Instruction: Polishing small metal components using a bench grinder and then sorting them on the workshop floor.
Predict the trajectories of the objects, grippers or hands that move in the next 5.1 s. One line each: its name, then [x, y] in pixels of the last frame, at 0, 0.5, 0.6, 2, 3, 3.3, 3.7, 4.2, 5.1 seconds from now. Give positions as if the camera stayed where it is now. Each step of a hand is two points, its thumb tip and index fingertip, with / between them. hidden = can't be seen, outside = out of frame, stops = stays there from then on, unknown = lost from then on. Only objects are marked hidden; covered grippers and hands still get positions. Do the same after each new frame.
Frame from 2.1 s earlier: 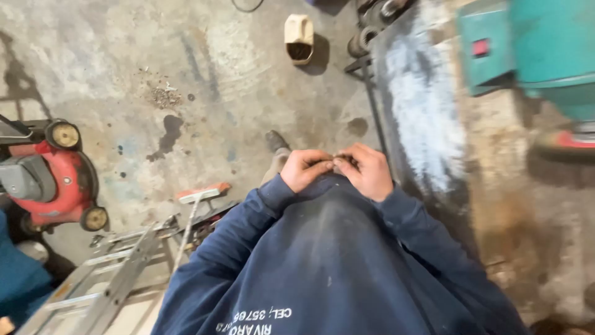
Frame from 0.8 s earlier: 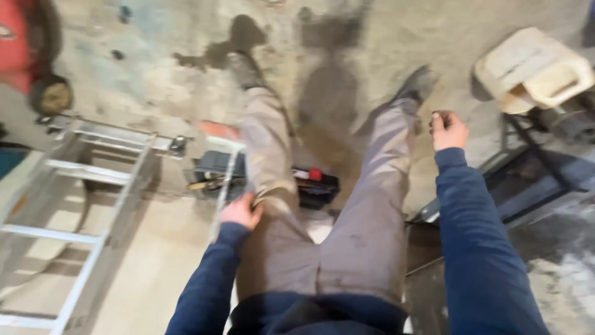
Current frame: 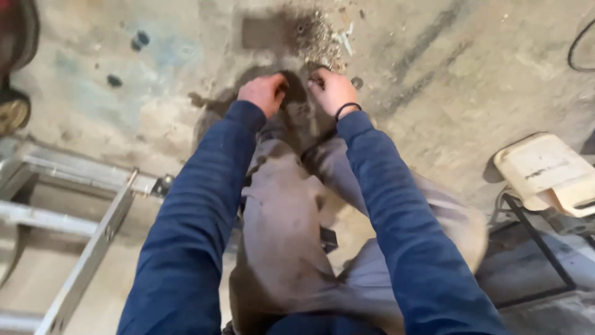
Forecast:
bunch of small screws and nuts: hidden hidden hidden hidden hidden hidden hidden [438, 77] [558, 135]
left hand: [283, 93]/[284, 85] [284, 54]/[286, 45] [278, 56]/[280, 50] [332, 44]/[339, 37] [312, 43]/[312, 41] [325, 32]/[325, 20] [346, 37]/[345, 29] [431, 80]/[436, 73] [552, 133]/[560, 137]
right hand: [310, 83]/[313, 78] [313, 36]/[318, 25] [321, 30]/[327, 24] [355, 53]/[353, 47] [338, 32]/[343, 31] [346, 34]/[350, 33] [372, 57]/[377, 54] [469, 69]/[456, 69] [532, 164]/[551, 164]

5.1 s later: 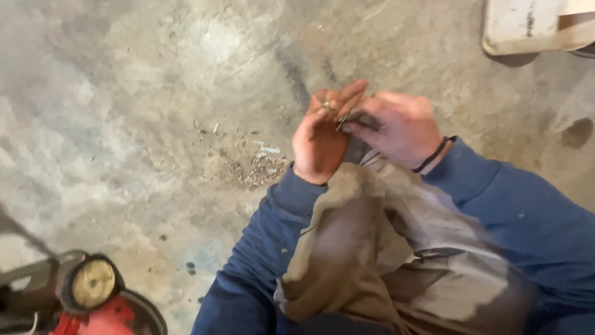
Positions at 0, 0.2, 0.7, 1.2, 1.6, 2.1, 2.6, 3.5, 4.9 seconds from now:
cut-open cream plastic jug: [539, 24] [539, 24] [539, 24] [539, 24] [517, 33] [486, 14] [439, 36] [278, 114] [278, 114]
bunch of small screws and nuts: [328, 104] [338, 106] [364, 109] [383, 130] hidden hidden hidden hidden hidden
left hand: [322, 109]/[332, 102] [332, 109]/[343, 102] [350, 118]/[355, 111] [386, 137]/[374, 136] [271, 128]/[268, 125] [244, 180]/[239, 180] [252, 180]/[250, 180] [249, 182]/[240, 169] [253, 184]/[249, 178]
right hand: [347, 130]/[359, 114] [354, 128]/[355, 114] [380, 118]/[369, 110] [397, 137]/[384, 124] [571, 41]/[571, 40] [500, 39]/[511, 36] unknown

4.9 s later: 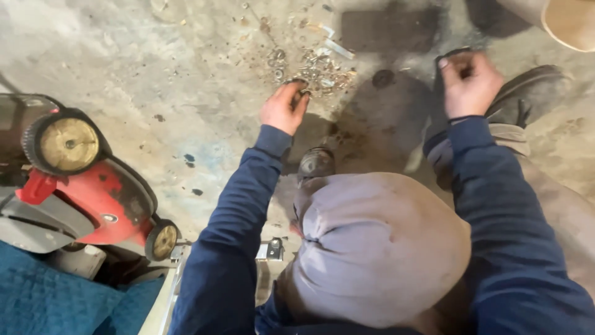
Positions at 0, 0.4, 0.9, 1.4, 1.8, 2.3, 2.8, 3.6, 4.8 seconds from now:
left hand: [307, 97]/[304, 86] [309, 86]/[312, 72] [306, 85]/[308, 77] [310, 86]/[308, 81] [317, 104]/[316, 95] [328, 109]/[321, 95] [344, 102]/[344, 92] [306, 81]/[308, 69] [303, 68]/[302, 55]
right hand: [444, 59]/[453, 62] [343, 99]/[344, 90] [350, 92]/[354, 87] [355, 96]/[357, 89] [350, 103]/[346, 96] [343, 113]/[345, 98] [369, 106]/[371, 91] [485, 41]/[478, 30] [348, 99]/[349, 92]

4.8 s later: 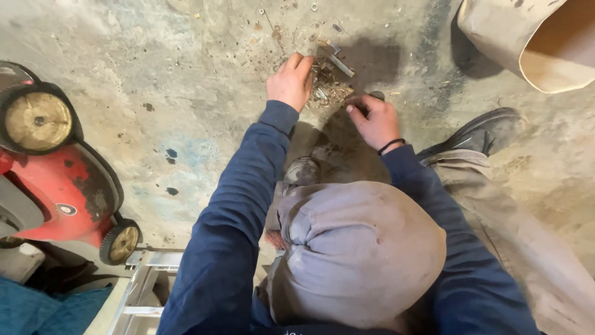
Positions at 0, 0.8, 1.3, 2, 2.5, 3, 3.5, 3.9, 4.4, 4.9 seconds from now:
left hand: [310, 73]/[312, 61] [311, 73]/[315, 62] [329, 82]/[329, 73] [291, 90]/[310, 79] [268, 85]/[293, 69] [269, 73]/[317, 55] [392, 118]/[407, 71] [303, 78]/[311, 71] [306, 25]/[307, 4] [376, 65]/[380, 43]
right hand: [350, 108]/[351, 102] [346, 103]/[349, 98] [360, 95]/[356, 89] [327, 85]/[325, 69] [322, 65]/[327, 61] [344, 74]/[343, 65] [412, 66]/[389, 49] [538, 41]/[512, 55] [557, 49]/[568, 26] [441, 73]/[436, 63]

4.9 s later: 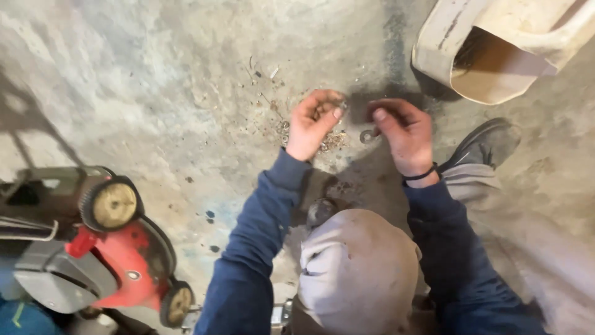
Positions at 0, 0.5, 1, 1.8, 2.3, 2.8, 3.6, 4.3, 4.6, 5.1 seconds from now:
large dark metal washer: [367, 137] [367, 137] [367, 137] [367, 137] [367, 137] [367, 137] [367, 137] [367, 137] [364, 136] [346, 129]
small silver hex nut: [341, 106] [360, 120] [372, 130] [378, 133] [379, 125] [386, 127] hidden hidden hidden hidden
left hand: [339, 112]/[337, 96] [356, 124]/[359, 115] [364, 133]/[366, 124] [370, 135]/[368, 125] [371, 130]/[375, 117] [375, 136]/[375, 127] [347, 146]/[349, 115] [293, 147]/[292, 138] [314, 145]/[313, 135] [338, 136]/[344, 121]
right hand: [384, 108]/[379, 101] [371, 127]/[367, 115] [377, 136]/[374, 128] [378, 140]/[382, 128] [381, 130]/[378, 119] [392, 128]/[385, 122] [388, 141]/[386, 131] [372, 138]/[385, 139] [358, 146]/[365, 130] [350, 141]/[350, 134]

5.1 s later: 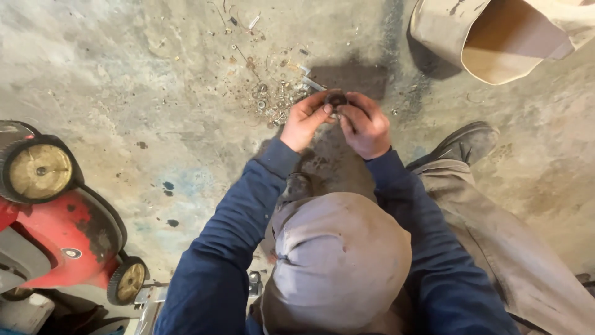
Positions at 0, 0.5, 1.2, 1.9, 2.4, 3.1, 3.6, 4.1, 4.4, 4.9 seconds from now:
large dark metal washer: [336, 100] [453, 82] outside hidden hidden hidden hidden hidden hidden hidden
left hand: [329, 108]/[335, 92] [338, 105]/[336, 106] [341, 95]/[338, 87] [262, 101]/[258, 88] [263, 101]/[257, 85] [267, 102]/[261, 82] [322, 119]/[324, 105] [312, 117]/[309, 102] [246, 122]/[241, 114] [260, 113]/[252, 103]
right hand: [343, 114]/[345, 106] [340, 113]/[338, 106] outside [409, 103]/[404, 103] [351, 123]/[351, 118] [338, 124]/[338, 119] [336, 122]/[338, 109] [346, 117]/[353, 109] [377, 110]/[381, 106] [377, 114]/[378, 107]

